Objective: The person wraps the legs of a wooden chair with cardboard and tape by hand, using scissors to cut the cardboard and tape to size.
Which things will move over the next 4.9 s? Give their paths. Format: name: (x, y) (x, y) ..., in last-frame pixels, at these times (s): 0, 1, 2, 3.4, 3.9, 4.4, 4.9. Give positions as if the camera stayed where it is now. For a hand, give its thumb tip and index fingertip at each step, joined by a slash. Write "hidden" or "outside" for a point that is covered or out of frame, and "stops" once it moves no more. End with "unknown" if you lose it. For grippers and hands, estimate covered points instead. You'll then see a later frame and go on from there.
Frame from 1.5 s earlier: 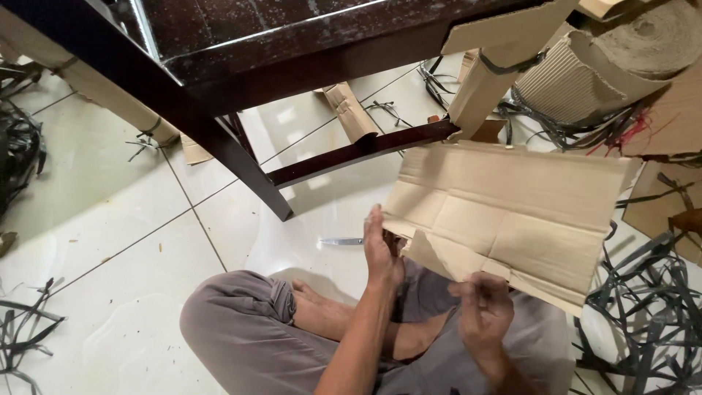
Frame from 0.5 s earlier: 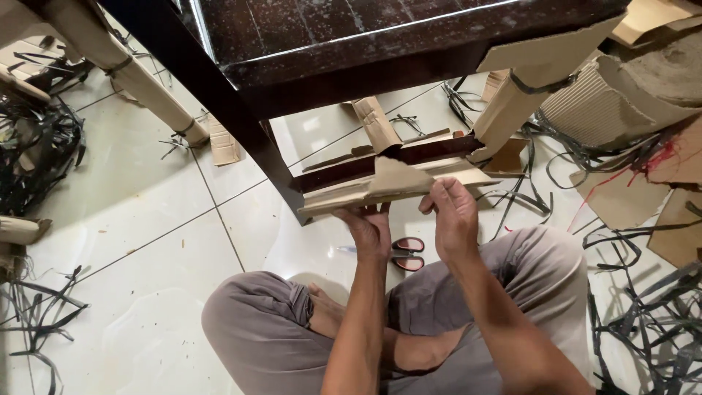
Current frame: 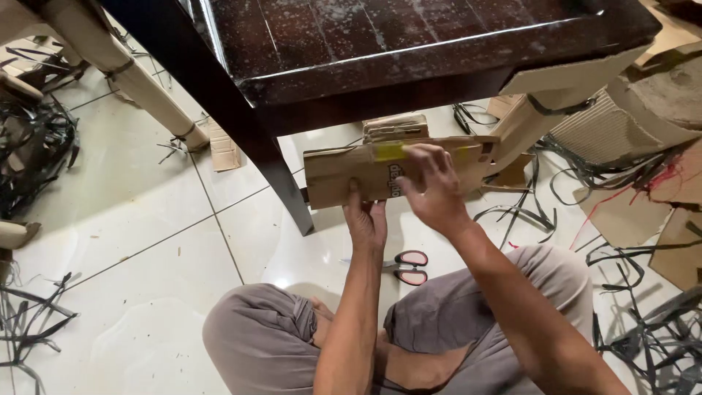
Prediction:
creased cardboard sheet with yellow label: (399, 170) (397, 173) (396, 188) (390, 179) (396, 170) (425, 200) (458, 263)
left hand: (351, 179)/(348, 168) (344, 176)/(339, 168) (332, 192)/(343, 172) (376, 192)/(357, 197) (393, 189)/(372, 155) (406, 233)/(371, 196) (398, 281)/(369, 252)
right hand: (397, 180)/(405, 148) (403, 184)/(390, 144) (401, 203)/(422, 150) (437, 182)/(433, 168) (437, 176)/(435, 162) (482, 209)/(512, 193) (469, 237)/(443, 219)

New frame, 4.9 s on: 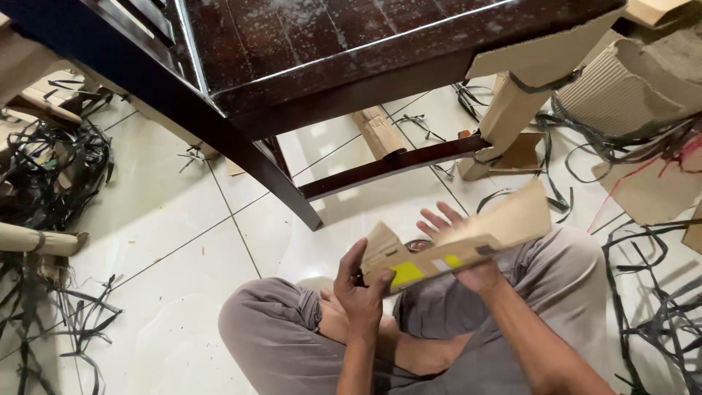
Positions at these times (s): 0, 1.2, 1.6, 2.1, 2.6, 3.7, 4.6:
creased cardboard sheet with yellow label: (452, 248) (388, 172) (387, 169) (399, 189) (396, 200) (389, 193) (395, 199)
scissors with black and red handles: (411, 247) (411, 247) (411, 247) (411, 247) (403, 258) (441, 238) (433, 255)
left hand: (390, 269)/(363, 242) (351, 167)/(349, 165) (352, 169)/(356, 169) (400, 217)/(389, 190) (389, 217)/(388, 215) (383, 211)/(387, 203) (389, 226)/(398, 223)
right hand: (463, 222)/(438, 206) (411, 159)/(402, 140) (396, 199)/(398, 135) (419, 195)/(420, 194) (408, 273)/(407, 251) (445, 254)/(446, 240) (442, 272)/(432, 265)

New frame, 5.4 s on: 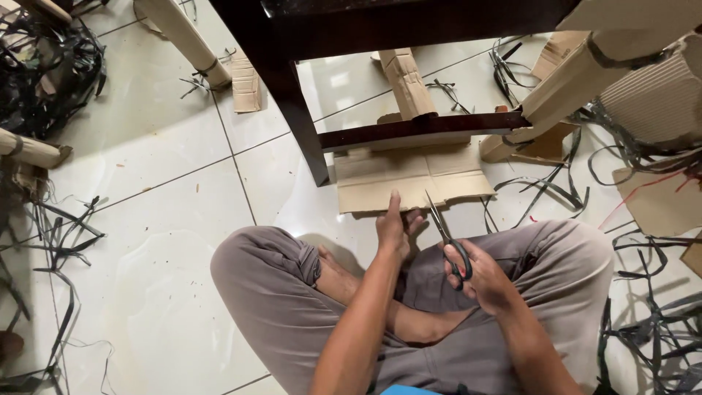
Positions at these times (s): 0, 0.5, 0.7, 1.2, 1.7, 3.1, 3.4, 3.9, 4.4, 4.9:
creased cardboard sheet with yellow label: (411, 173) (416, 146) (417, 146) (412, 146) (413, 149) (415, 174) (414, 175) (420, 176) stops
scissors with black and red handles: (445, 235) (459, 207) (460, 206) (462, 201) (462, 204) (448, 242) (445, 236) (448, 235) (446, 238) (437, 243)
left hand: (396, 190)/(403, 207) (406, 162)/(399, 167) (405, 164)/(397, 167) (399, 159)/(392, 158) (402, 160)/(399, 162) (408, 204)/(409, 215) (407, 207)/(401, 208) (413, 211)/(407, 212) (410, 202)/(404, 222) (411, 203)/(410, 206)
right hand: (447, 246)/(441, 250) (459, 214)/(455, 218) (463, 213)/(461, 217) (464, 209)/(453, 209) (464, 211)/(453, 209) (442, 262)/(436, 251) (442, 249)/(437, 243) (442, 249)/(437, 243) (444, 255)/(436, 253) (435, 261)/(426, 255)

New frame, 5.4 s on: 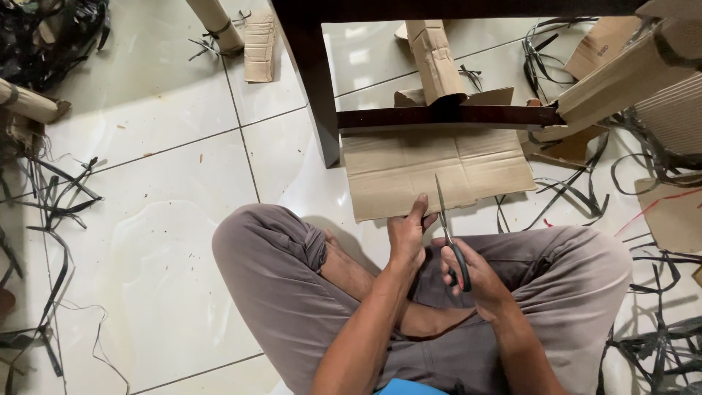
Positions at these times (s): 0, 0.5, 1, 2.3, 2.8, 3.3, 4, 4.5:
scissors with black and red handles: (448, 234) (447, 234) (447, 235) (447, 228) (449, 227) (447, 228) (496, 291) (440, 226)
left hand: (427, 194)/(422, 198) (426, 196)/(419, 195) (423, 197)/(424, 201) (428, 198)/(428, 199) (431, 200)/(431, 205) (437, 203)/(433, 209) (413, 188)/(416, 191) (414, 187)/(423, 196)
right hand: (444, 247)/(436, 243) (441, 246)/(434, 242) (438, 252)/(431, 244) (440, 241)/(431, 233) (438, 238)/(442, 248) (436, 240)/(436, 236) (499, 317)/(499, 303) (454, 257)/(454, 239)

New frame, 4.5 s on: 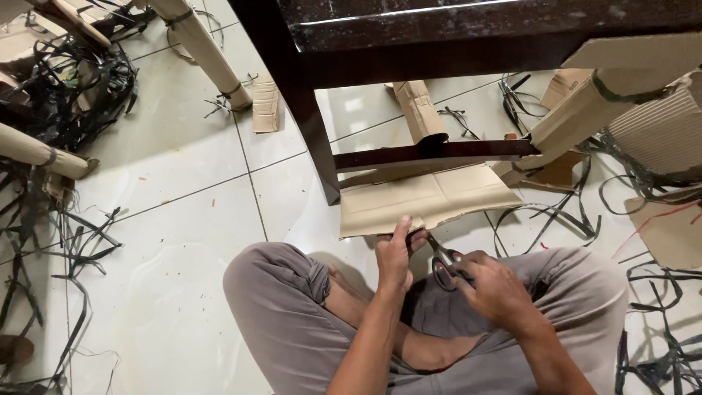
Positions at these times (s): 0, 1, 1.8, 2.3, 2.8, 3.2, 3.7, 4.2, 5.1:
creased cardboard sheet with yellow label: (423, 195) (435, 166) (435, 167) (434, 163) (436, 157) (435, 150) (440, 146) stops
scissors with black and red handles: (439, 255) (433, 240) stops
left hand: (408, 218)/(418, 226) (416, 161)/(419, 175) (425, 152)/(418, 179) (425, 181)/(419, 118) (420, 193)/(400, 151) (402, 168)/(401, 154) (402, 160)/(400, 155) stops
right hand: (454, 283)/(452, 266) (442, 162)/(443, 159) (438, 137)/(437, 136) (437, 134)/(435, 132) (432, 132)/(433, 128) (433, 129)/(453, 121) (463, 144)/(471, 123) (457, 159)/(467, 128) (452, 149)/(475, 117)

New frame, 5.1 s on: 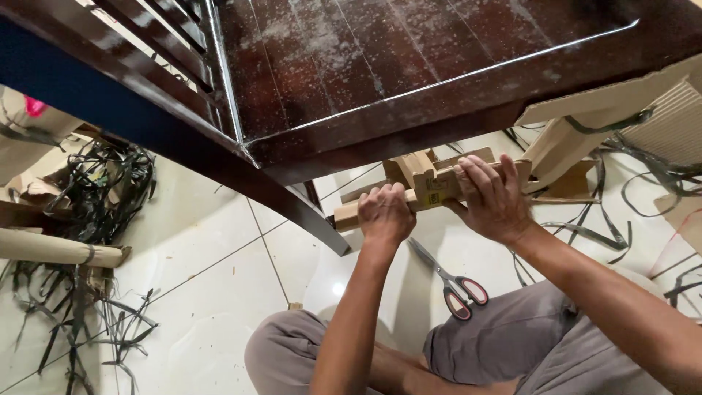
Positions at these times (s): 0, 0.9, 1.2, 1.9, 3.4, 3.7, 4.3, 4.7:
left hand: (400, 210)/(399, 204) (407, 209)/(404, 199) (408, 209)/(405, 199) (410, 202)/(405, 195) (417, 186)/(410, 187) (417, 186)/(410, 187) (414, 188)/(411, 196) (433, 207)/(430, 185)
right hand: (442, 196)/(455, 167) (446, 186)/(449, 178) (450, 198)/(449, 174) (455, 190)/(455, 185) (452, 199)/(450, 180) (460, 220)/(480, 206) (469, 176)/(481, 181) (467, 178)/(478, 185)

